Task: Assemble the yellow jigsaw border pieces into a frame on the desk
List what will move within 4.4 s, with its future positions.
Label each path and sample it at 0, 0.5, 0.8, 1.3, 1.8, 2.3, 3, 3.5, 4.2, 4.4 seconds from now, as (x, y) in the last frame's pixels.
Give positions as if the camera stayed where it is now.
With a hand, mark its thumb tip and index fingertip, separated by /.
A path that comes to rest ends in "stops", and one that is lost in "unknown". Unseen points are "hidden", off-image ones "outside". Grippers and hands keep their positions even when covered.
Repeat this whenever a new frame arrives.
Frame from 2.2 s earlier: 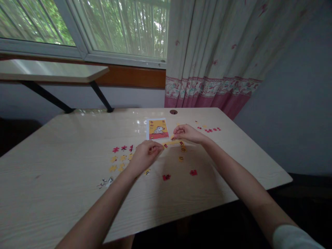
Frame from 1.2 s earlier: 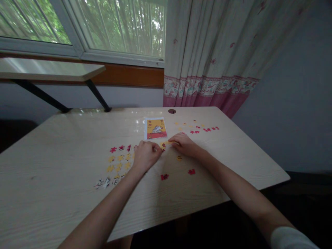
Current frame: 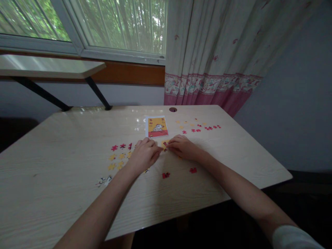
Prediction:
yellow puzzle piece with ring mark: (181, 156) (181, 156) (181, 156) (181, 156) (181, 156) (181, 156) (181, 156) (181, 157) (197, 136) (196, 137)
right hand: (170, 149)/(166, 148) (170, 150)/(165, 148) (169, 150)/(165, 150) (185, 138)/(181, 137) (183, 146)/(180, 140) (183, 145)/(180, 140) (182, 149)/(181, 146) (181, 163)/(181, 157) (196, 138)/(197, 137) (195, 138)/(196, 138)

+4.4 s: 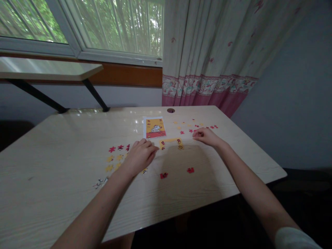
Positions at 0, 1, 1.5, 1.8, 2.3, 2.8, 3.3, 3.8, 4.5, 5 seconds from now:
yellow puzzle piece with red dot: (193, 120) (193, 120) (193, 120) (193, 120) (193, 120) (193, 120) (193, 120) (178, 136) (166, 144) (164, 146)
left hand: (155, 151)/(157, 151) (155, 152)/(160, 149) (155, 152)/(160, 150) (155, 152)/(160, 150) (155, 151)/(158, 150) (154, 150)/(157, 149) (155, 150)/(158, 149) (162, 148)/(165, 148) (163, 146)/(164, 148) (158, 145)/(160, 146)
right hand: (193, 138)/(194, 138) (180, 147)/(178, 144) (181, 147)/(178, 144) (180, 147)/(177, 144) (202, 120)/(201, 121) (194, 121)/(193, 121) (194, 123)/(193, 124) (177, 133)/(179, 134) (169, 148)/(168, 143) (166, 149)/(166, 146)

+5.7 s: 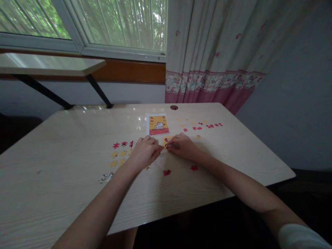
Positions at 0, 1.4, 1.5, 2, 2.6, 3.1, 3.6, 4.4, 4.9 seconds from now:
yellow puzzle piece with red dot: (168, 146) (171, 147) (172, 146) (167, 145) (168, 145) (168, 145) (168, 146) (184, 139) (197, 136)
right hand: (169, 149)/(167, 146) (174, 149)/(172, 149) (174, 148)/(173, 148) (168, 146)/(170, 148) (168, 145)/(169, 146) (168, 145)/(169, 146) (169, 147)/(170, 147) (187, 140)/(188, 143) (200, 134)/(203, 137)

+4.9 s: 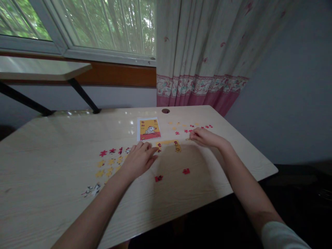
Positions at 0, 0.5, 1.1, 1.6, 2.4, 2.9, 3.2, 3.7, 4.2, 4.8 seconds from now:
yellow puzzle piece with red dot: (189, 138) (206, 137) stops
right hand: (192, 137)/(195, 140) (207, 138)/(212, 140) (205, 137)/(206, 137) (209, 128)/(211, 131) (208, 131)/(207, 130) (209, 132)/(209, 132) (208, 130)/(210, 131) (209, 127)/(207, 127) (210, 126)/(206, 125) (181, 124)/(179, 124)

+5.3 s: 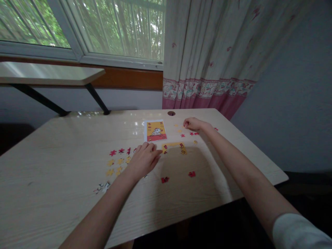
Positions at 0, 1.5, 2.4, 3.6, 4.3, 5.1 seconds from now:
yellow puzzle piece with small dark speck: (184, 126) (165, 149) (168, 153) (165, 154) stops
left hand: (158, 156)/(162, 153) (163, 149)/(163, 151) (157, 150)/(158, 151) (160, 158)/(163, 158) stops
right hand: (188, 127)/(184, 127) (167, 149)/(167, 148) (169, 154)/(170, 156) (170, 154)/(169, 156) (183, 148)/(179, 144) (182, 148)/(178, 142)

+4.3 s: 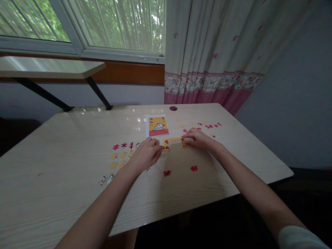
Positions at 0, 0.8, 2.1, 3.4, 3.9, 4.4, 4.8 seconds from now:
left hand: (160, 151)/(164, 149) (161, 150)/(162, 151) (165, 147)/(166, 141) (158, 147)/(158, 145) (158, 147)/(157, 149) stops
right hand: (185, 143)/(181, 139) (184, 143)/(180, 137) (183, 144)/(179, 138) (186, 136)/(183, 133) (208, 129)/(209, 131) (203, 135)/(204, 135) (198, 139)/(198, 137)

